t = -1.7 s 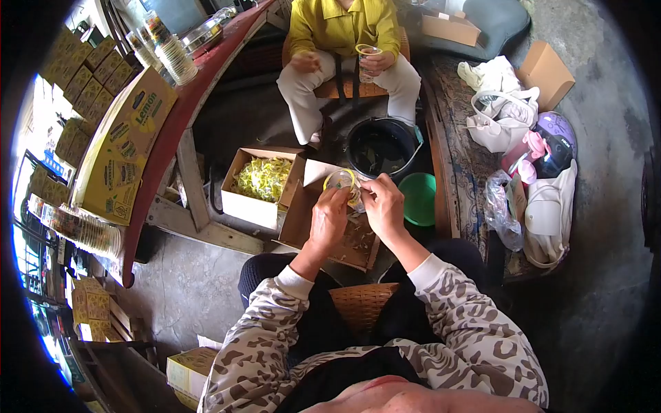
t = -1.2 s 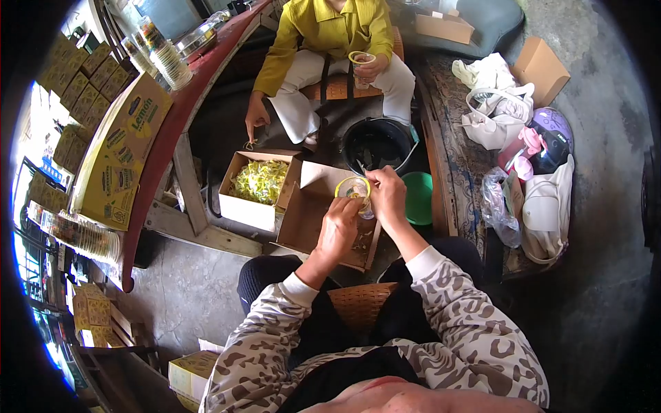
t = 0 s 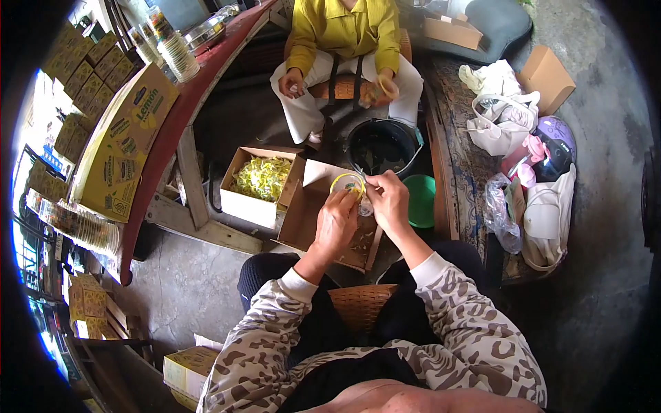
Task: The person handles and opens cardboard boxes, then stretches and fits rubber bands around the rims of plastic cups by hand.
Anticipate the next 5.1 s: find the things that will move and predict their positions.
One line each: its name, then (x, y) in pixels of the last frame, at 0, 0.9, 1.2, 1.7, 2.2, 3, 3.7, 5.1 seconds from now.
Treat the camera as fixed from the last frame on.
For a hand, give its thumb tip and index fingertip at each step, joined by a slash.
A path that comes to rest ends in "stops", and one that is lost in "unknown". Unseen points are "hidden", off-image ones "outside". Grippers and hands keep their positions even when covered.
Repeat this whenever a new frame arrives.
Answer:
clear plastic cup with yellow rim: (351, 192) (350, 191) (340, 188) (339, 191) (347, 194) (342, 193) (340, 188) (287, 172)
small knife blade: (355, 185) (361, 184) (356, 183) (352, 187) (353, 187) (356, 186) (358, 177) (370, 172)
left hand: (355, 202)/(356, 195) (354, 203)/(357, 197) (344, 195)/(341, 196) (345, 198)/(344, 196) (355, 205)/(354, 201) (347, 199)/(344, 202) (342, 198)/(342, 197) (287, 188)/(271, 173)
right hand: (368, 186)/(368, 180) (366, 189)/(365, 183) (365, 190)/(364, 183) (361, 200)/(358, 191) (364, 190)/(363, 186) (365, 196)/(361, 190) (368, 188)/(366, 183) (379, 182)/(378, 174)

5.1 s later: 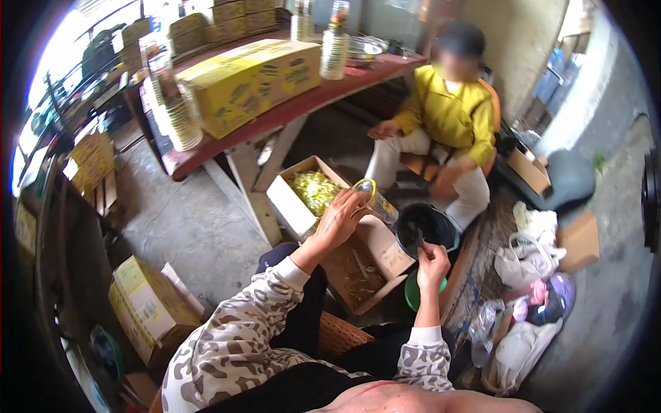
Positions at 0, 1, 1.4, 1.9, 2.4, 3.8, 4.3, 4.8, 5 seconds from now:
clear plastic cup with yellow rim: (376, 201) (152, 30) (162, 61) hidden hidden hidden hidden hidden hidden
small knife blade: (420, 239) (411, 243) (421, 240) (422, 242) (417, 265) (461, 267) (499, 292) hidden hidden
left hand: (368, 212)/(367, 195) (164, 51)/(145, 53) (180, 82)/(161, 84) (261, 108)/(246, 90) (363, 255)/(366, 249) (368, 209)/(370, 207) (342, 190)/(344, 182) (369, 189)/(366, 181) (359, 200)/(354, 194)
right hand: (422, 250)/(425, 244) (413, 252)/(416, 248) (423, 250)/(426, 246) (426, 253)/(428, 248) (424, 272)/(422, 268) (465, 272)/(465, 270) (495, 292)/(499, 289) (413, 254)/(413, 251) (386, 276)/(396, 264)

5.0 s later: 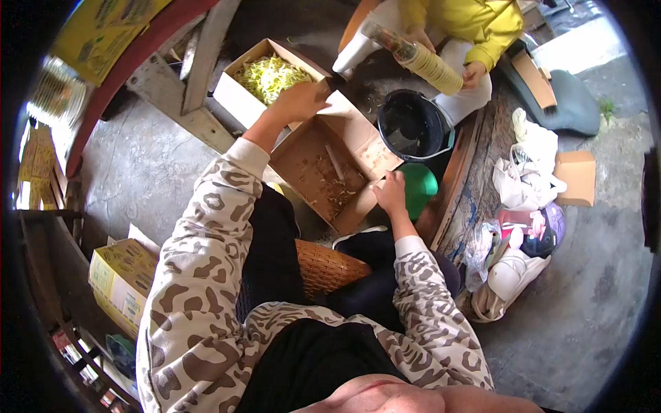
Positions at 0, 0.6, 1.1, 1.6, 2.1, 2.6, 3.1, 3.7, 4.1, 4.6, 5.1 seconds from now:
yellow and brown carton with loose flaps: (330, 163) (337, 163) (335, 157) (335, 160) (332, 161) (333, 159) (331, 158) (333, 161) (324, 169) (324, 169) (328, 176)
left hand: (333, 100)/(324, 90) (329, 97)/(313, 87) (280, 61)/(264, 52) (266, 58)/(249, 53) (264, 62)/(247, 59) (265, 67)/(249, 61) stops
right hand: (371, 188)/(382, 172) (337, 189)/(346, 183) (309, 150)/(315, 131) (303, 179)/(306, 163) (299, 194)/(302, 174) (323, 185)/(335, 169) (340, 141)/(362, 111) (338, 152)/(360, 120) (297, 194)/(316, 159) (316, 190)/(317, 173) (358, 197)/(386, 202)

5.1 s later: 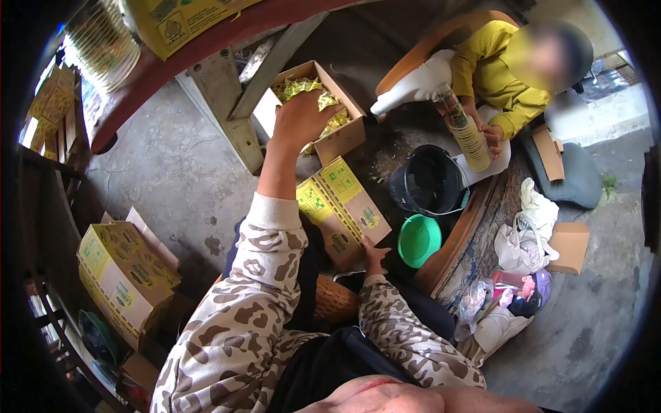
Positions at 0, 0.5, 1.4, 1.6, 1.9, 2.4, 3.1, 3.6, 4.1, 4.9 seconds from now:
yellow and brown carton with loose flaps: (342, 212) (341, 207) (433, 201) (449, 220) (446, 213) (160, 294) (67, 288) (92, 300) stops
sealed yellow and brown carton: (191, 19) (191, 19) (191, 19) (191, 19) (191, 19) (191, 19) (191, 19) (191, 19) (191, 19) outside
left hand: (341, 107)/(320, 93) (343, 109)/(323, 97) (396, 189)/(384, 126) (412, 225)/(398, 150) (358, 250)/(345, 170) unknown
right hand: (369, 239)/(394, 247) (368, 233)/(367, 233) (479, 255)/(471, 249) (497, 277)/(493, 266) (517, 308)/(512, 278) (511, 295)/(514, 273) (497, 278)/(496, 260) (493, 275)/(492, 259) (490, 275)/(489, 261) (456, 266)/(454, 256)

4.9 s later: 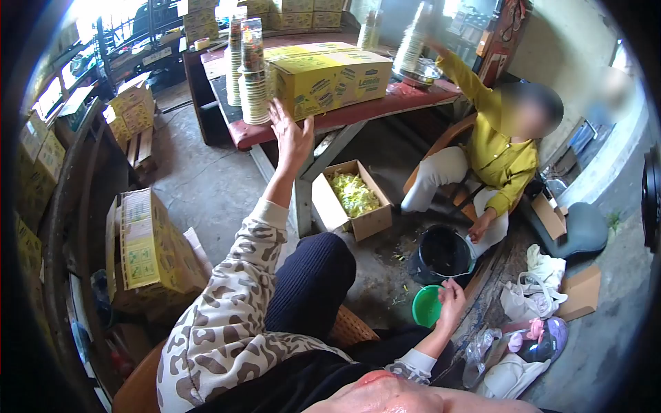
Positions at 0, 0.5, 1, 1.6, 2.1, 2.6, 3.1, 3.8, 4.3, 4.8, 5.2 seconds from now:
sealed yellow and brown carton: (325, 78) (329, 77) (325, 78) (335, 79) (337, 78) (340, 81) (367, 95) (390, 139) (404, 224) (380, 268) (381, 268)
left hand: (310, 118)/(276, 98) (313, 114)/(284, 97) (338, 119)/(315, 100) (335, 84)/(322, 71) (337, 62)/(313, 58) (344, 72)/(327, 65) (332, 65)/(309, 59) (365, 120)/(359, 100) (390, 197)/(388, 183) (359, 254)/(355, 252) (361, 260)/(357, 253)
right hand: (450, 284)/(449, 279) (428, 276)/(427, 273) (413, 274)/(414, 271) (423, 283)/(424, 278) (415, 275)/(416, 268) (378, 126)/(369, 128) (425, 139)/(398, 127) (447, 173)/(426, 161) (448, 242)/(435, 236) (412, 273)/(402, 273) (409, 297)/(402, 295)

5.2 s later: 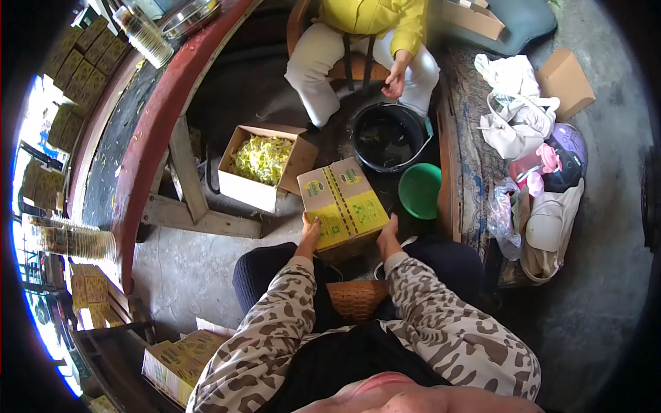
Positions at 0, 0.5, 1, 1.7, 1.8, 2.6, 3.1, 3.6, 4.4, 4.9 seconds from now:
small knife blade: hidden hidden hidden hidden hidden hidden (513, 191) (513, 193) (391, 176) (343, 235)
sealed yellow and brown carton: (342, 204) (335, 193) stops
left hand: (318, 217)/(309, 211) (312, 197)/(306, 195) (310, 147)/(308, 141) (273, 162)/(280, 152) (262, 163)/(268, 152) (246, 163)/(251, 154) (251, 164)/(256, 157) (251, 163)/(255, 155) (233, 161)/(237, 153) (221, 161)/(222, 153)
right hand: (390, 211)/(382, 212) (371, 206)/(366, 210) (345, 224)/(345, 223) (484, 165)/(488, 162) (494, 160)/(496, 159) (494, 190)/(497, 188) (498, 188)/(498, 188) (499, 188)/(498, 188) (402, 184)/(404, 183) (351, 236)/(352, 236)

